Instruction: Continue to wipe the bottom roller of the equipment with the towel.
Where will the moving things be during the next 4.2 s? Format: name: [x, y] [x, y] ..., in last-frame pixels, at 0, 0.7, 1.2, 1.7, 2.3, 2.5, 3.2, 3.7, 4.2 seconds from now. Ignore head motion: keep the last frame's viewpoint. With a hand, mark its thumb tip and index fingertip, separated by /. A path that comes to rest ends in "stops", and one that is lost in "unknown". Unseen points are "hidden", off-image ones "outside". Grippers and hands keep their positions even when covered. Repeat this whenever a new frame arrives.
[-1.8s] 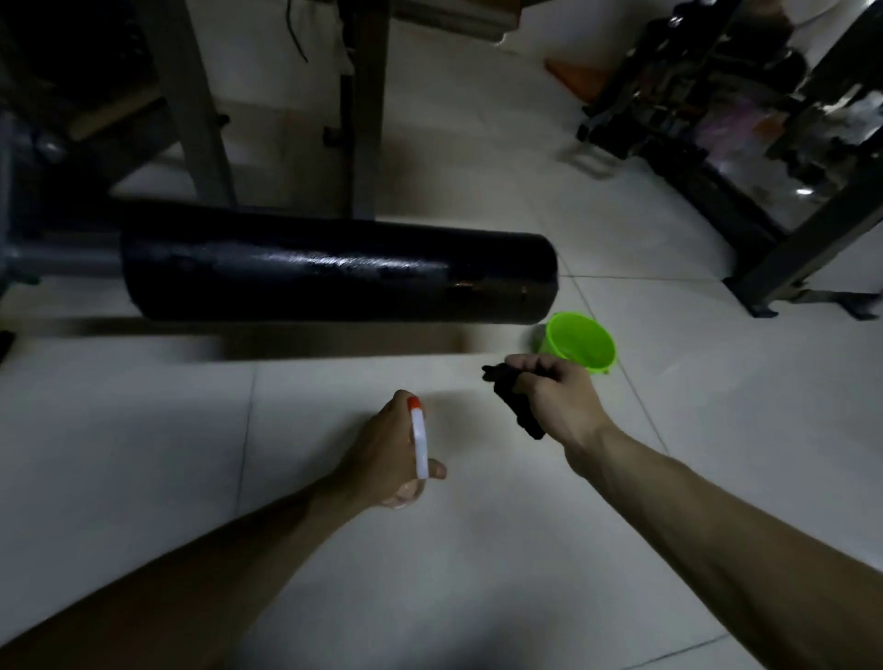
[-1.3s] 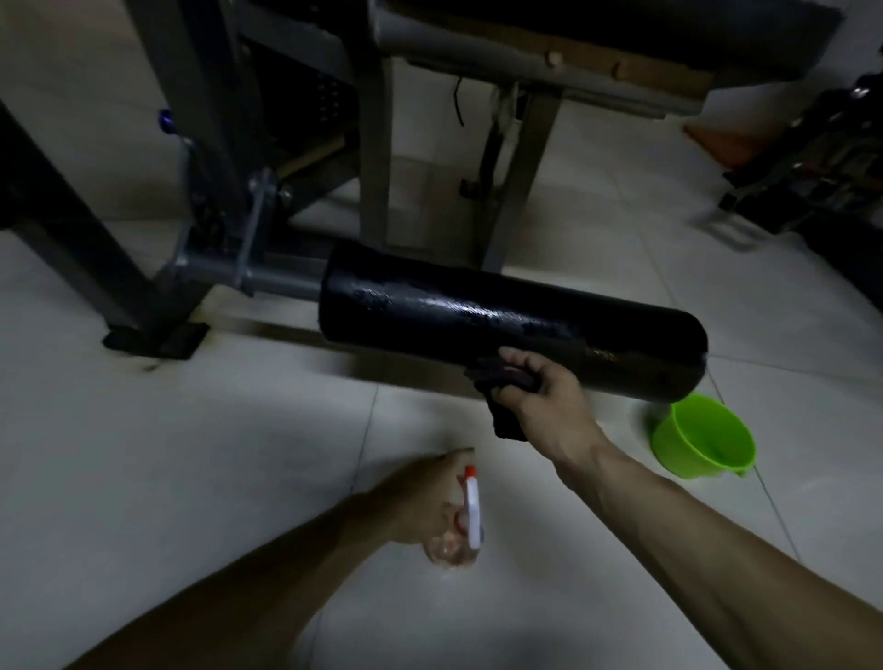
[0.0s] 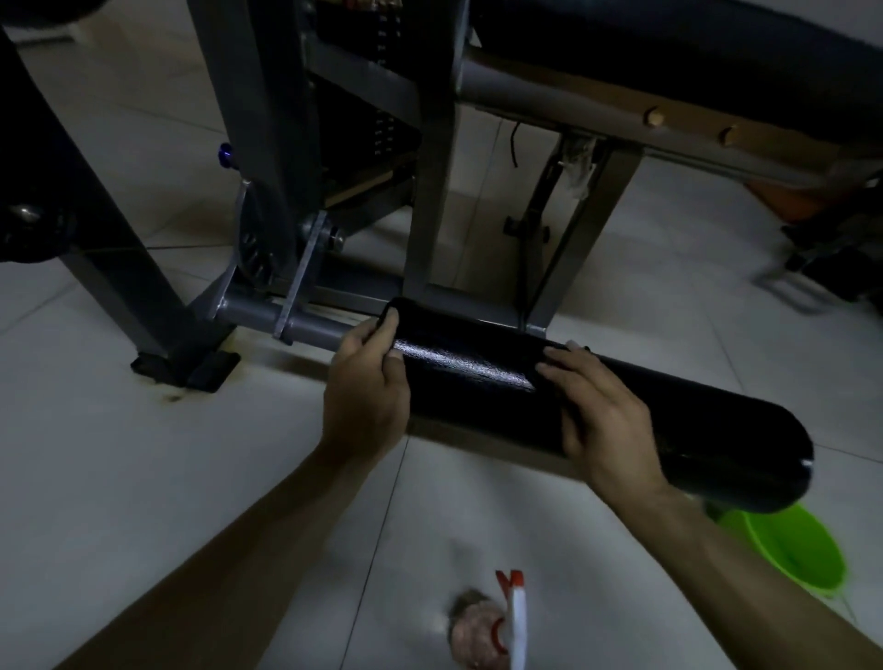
small black towel: [563, 391] [701, 433] [748, 450] [656, 431] [745, 459] [814, 478] [619, 424] [640, 423] [611, 408]
left hand: [389, 348]/[385, 309] [570, 452]/[562, 357] [579, 452]/[552, 357] [641, 467]/[660, 377] [632, 462]/[658, 366] [629, 459]/[659, 367] [588, 451]/[600, 347] [484, 434]/[485, 339] [417, 401]/[373, 331]
right hand: [574, 398]/[551, 364] [711, 455]/[691, 401] [752, 464]/[731, 407] [668, 434]/[659, 382] [755, 487]/[734, 419] [808, 502]/[809, 442] [617, 441]/[613, 391] [641, 449]/[627, 389] [621, 433]/[590, 378]

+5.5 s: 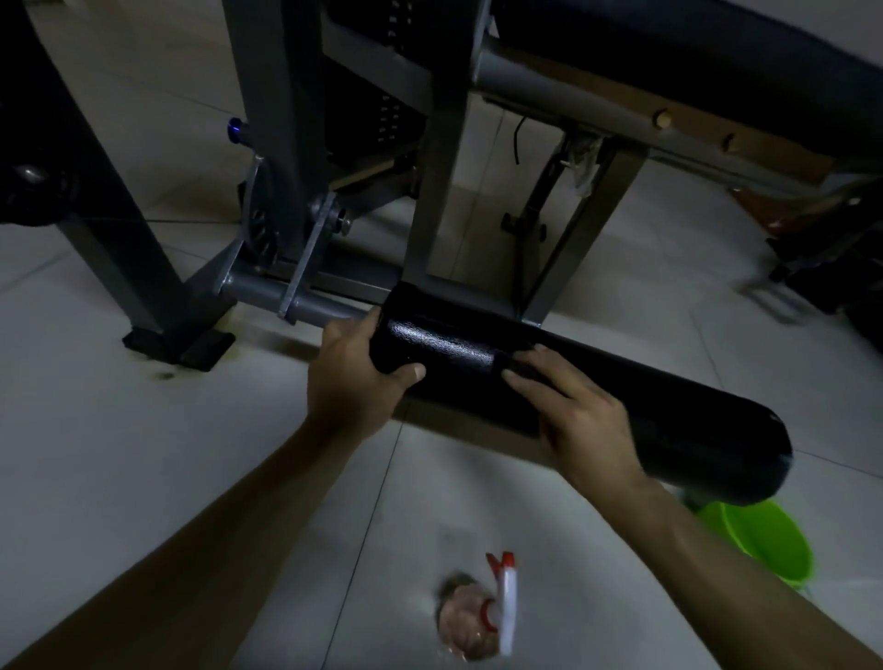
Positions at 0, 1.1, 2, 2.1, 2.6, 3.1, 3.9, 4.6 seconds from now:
small black towel: [531, 383] [629, 413] [723, 454] [700, 449] [649, 425] [626, 400] [540, 367] [590, 556]
left hand: [421, 370]/[390, 310] [566, 430]/[572, 339] [596, 447]/[647, 359] [601, 449]/[649, 358] [614, 446]/[649, 353] [481, 409]/[435, 298] [414, 370]/[378, 315] [516, 605]/[495, 554]
right hand: [549, 399]/[521, 370] [637, 439]/[617, 392] [720, 479]/[718, 420] [709, 477]/[695, 420] [653, 431]/[639, 393] [634, 424]/[621, 373] [553, 388]/[521, 342] [599, 560]/[574, 524]

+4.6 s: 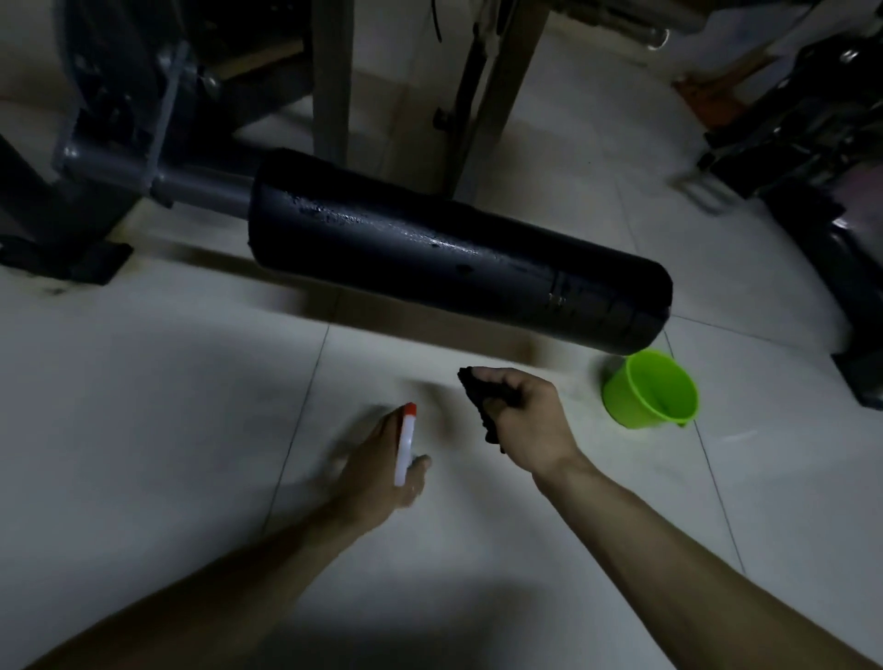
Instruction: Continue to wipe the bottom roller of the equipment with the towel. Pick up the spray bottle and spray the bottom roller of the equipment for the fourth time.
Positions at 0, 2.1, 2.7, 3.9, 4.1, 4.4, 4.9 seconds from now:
spray bottle with white and red trigger: [397, 463] [413, 473] stops
small black towel: [488, 401] [498, 371] [422, 227] [468, 242] [573, 278] [477, 247] [532, 271]
left hand: [432, 456]/[415, 419] [443, 490]/[427, 425] [305, 246]/[261, 181] [380, 269]/[369, 166] [448, 300]/[451, 190] [442, 294]/[449, 196] [534, 301]/[530, 204]
right hand: [496, 403]/[474, 376] [506, 370]/[490, 334] [420, 245]/[416, 190] [483, 268]/[452, 217] [575, 299]/[564, 245] [480, 267]/[470, 220] [533, 288]/[525, 243]

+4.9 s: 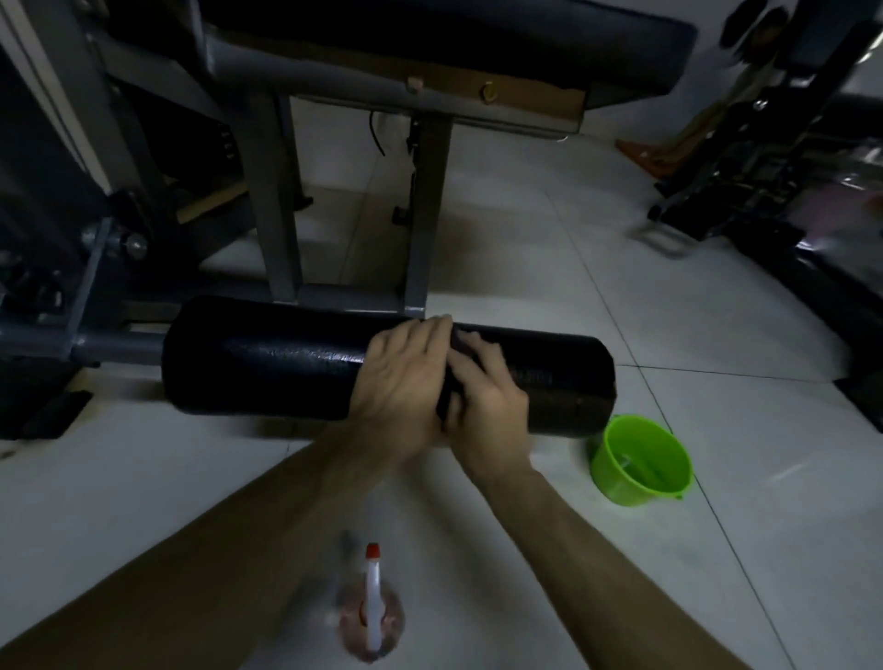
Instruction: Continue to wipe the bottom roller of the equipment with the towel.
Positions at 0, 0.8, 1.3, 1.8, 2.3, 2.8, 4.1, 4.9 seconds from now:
small black towel: [458, 376] [603, 392] [493, 370] [341, 359] [390, 359] [398, 348] [450, 368] [590, 373]
left hand: [462, 408]/[443, 311] [435, 426]/[448, 323] [432, 422]/[441, 309] [331, 405]/[325, 308] [313, 396]/[294, 296] [210, 387]/[176, 325] [278, 376]/[255, 303] [426, 432]/[443, 329]
right hand: [461, 393]/[446, 348] [610, 422]/[590, 364] [510, 397]/[474, 349] [359, 375]/[335, 336] [403, 392]/[376, 336] [421, 383]/[385, 331] [472, 406]/[433, 351] [599, 416]/[602, 355]

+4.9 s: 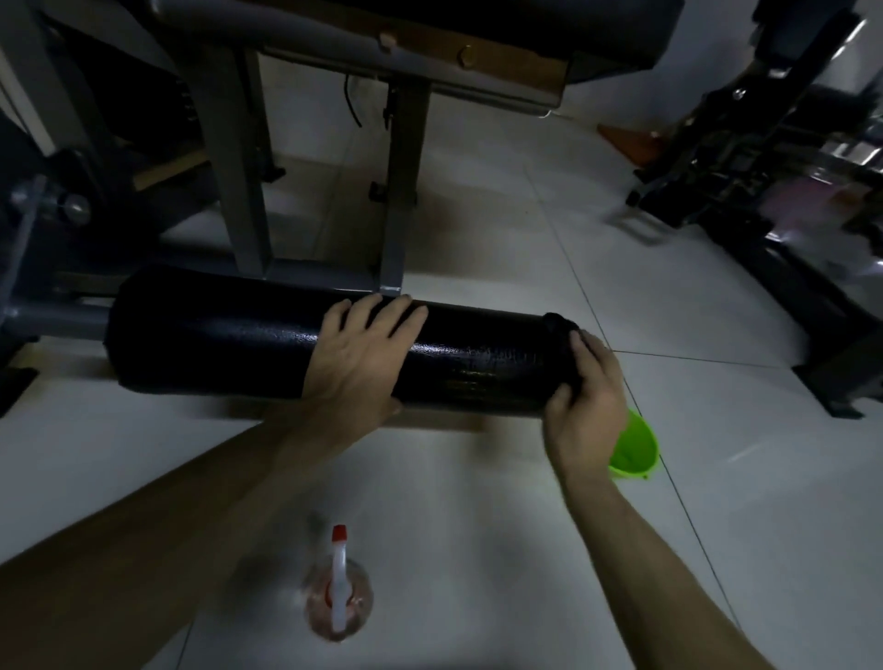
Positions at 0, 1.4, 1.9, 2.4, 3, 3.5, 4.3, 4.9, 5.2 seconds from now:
small black towel: [563, 356] [298, 350] [318, 341] [275, 332] [313, 340] [465, 346] [456, 361] [400, 470] [433, 497]
left hand: [396, 415]/[414, 309] [235, 388]/[170, 287] [167, 370]/[118, 308] [168, 358]/[123, 303] [238, 364]/[204, 279] [387, 413]/[376, 294] [378, 403]/[381, 288] [296, 505]/[315, 456] [386, 603]/[347, 558]
right hand: [570, 399]/[575, 338] [314, 369]/[288, 320] [340, 372]/[301, 310] [314, 353]/[262, 320] [338, 359]/[297, 320] [471, 391]/[460, 325] [479, 399]/[450, 340] [418, 477]/[389, 447] [451, 505]/[425, 483]

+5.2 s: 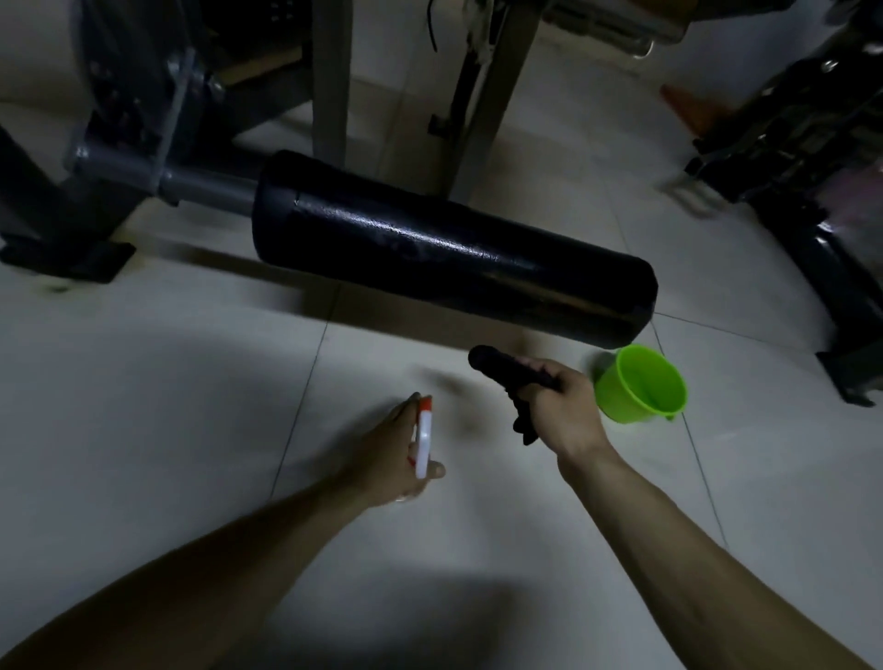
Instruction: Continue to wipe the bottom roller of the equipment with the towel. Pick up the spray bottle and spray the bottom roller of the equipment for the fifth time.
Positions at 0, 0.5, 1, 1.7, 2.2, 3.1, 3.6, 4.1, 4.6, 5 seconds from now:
spray bottle with white and red trigger: [411, 459] [329, 390] [343, 418] [456, 454] [434, 463] stops
small black towel: [513, 384] [472, 349] [527, 368] [573, 411] [471, 333] [308, 194] [398, 226] [451, 236] [457, 237] [556, 270]
left hand: [458, 466]/[415, 437] [346, 310]/[351, 322] [402, 342]/[381, 366] [467, 444]/[469, 432] [426, 317]/[419, 272] [250, 213]/[255, 198] [252, 194]/[256, 196] [380, 239]/[371, 176] [416, 278]/[405, 190] [494, 313]/[507, 216]
right hand: [528, 392]/[508, 372] [460, 341]/[463, 345] [522, 367]/[527, 376] [586, 423]/[569, 411] [486, 334]/[473, 305] [327, 219]/[294, 161] [424, 259]/[388, 214] [471, 272]/[442, 224] [462, 266]/[445, 229] [553, 295]/[545, 251]

